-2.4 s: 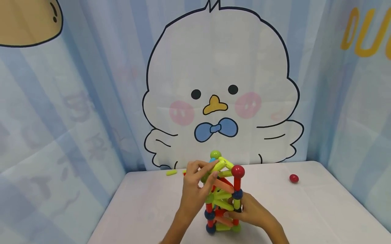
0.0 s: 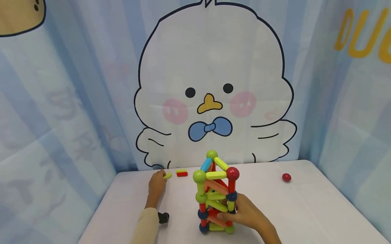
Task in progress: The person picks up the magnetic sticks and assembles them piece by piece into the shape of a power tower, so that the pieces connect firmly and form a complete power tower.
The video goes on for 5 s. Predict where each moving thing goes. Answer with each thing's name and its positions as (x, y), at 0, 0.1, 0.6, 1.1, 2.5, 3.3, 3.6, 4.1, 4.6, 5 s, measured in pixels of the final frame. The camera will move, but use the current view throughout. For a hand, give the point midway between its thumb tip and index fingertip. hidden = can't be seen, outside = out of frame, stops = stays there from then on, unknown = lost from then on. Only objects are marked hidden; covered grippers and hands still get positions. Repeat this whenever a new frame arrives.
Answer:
short lime green magnetic stick: (167, 176) (168, 177) (180, 153) (211, 142) stops
short red magnetic stick: (182, 174) (182, 174) (182, 174) (182, 174) (182, 174) (182, 174) (182, 174) (185, 180) (187, 160) (192, 160)
left hand: (168, 177) (168, 177) (184, 155) (212, 143) (212, 147) (196, 149) (182, 169) (184, 180) (190, 164) (196, 163)

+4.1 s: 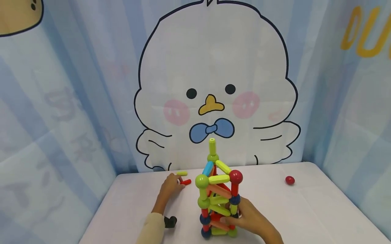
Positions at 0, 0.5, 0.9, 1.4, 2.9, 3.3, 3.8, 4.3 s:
short red magnetic stick: (186, 182) (189, 163) (194, 163) (202, 168) stops
left hand: (185, 183) (192, 166) (198, 166) (204, 170) (202, 171) (184, 163) (186, 175) (186, 174)

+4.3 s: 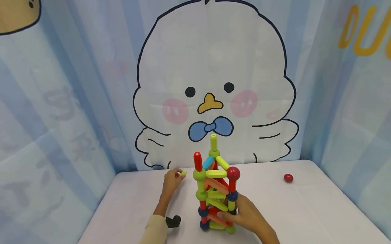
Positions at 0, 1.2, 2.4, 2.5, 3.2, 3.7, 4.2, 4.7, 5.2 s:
short lime green magnetic stick: (214, 142) (214, 142) (214, 142) (214, 142) (214, 142) (214, 142) (214, 142) (212, 146) (211, 151)
short lime green magnetic stick: (182, 174) (234, 160) stops
red magnetic ball: (288, 178) (288, 178) (288, 178) (288, 178) (274, 169) (244, 136) (214, 130) (213, 131) (210, 139)
left hand: (185, 172) (236, 159) (206, 172) (207, 172) (206, 174) (204, 174) (204, 174) (200, 171) (203, 164)
right hand: (221, 203) (220, 203) (275, 174) (283, 173) (270, 165) (243, 136) (216, 130) (214, 146) (213, 149)

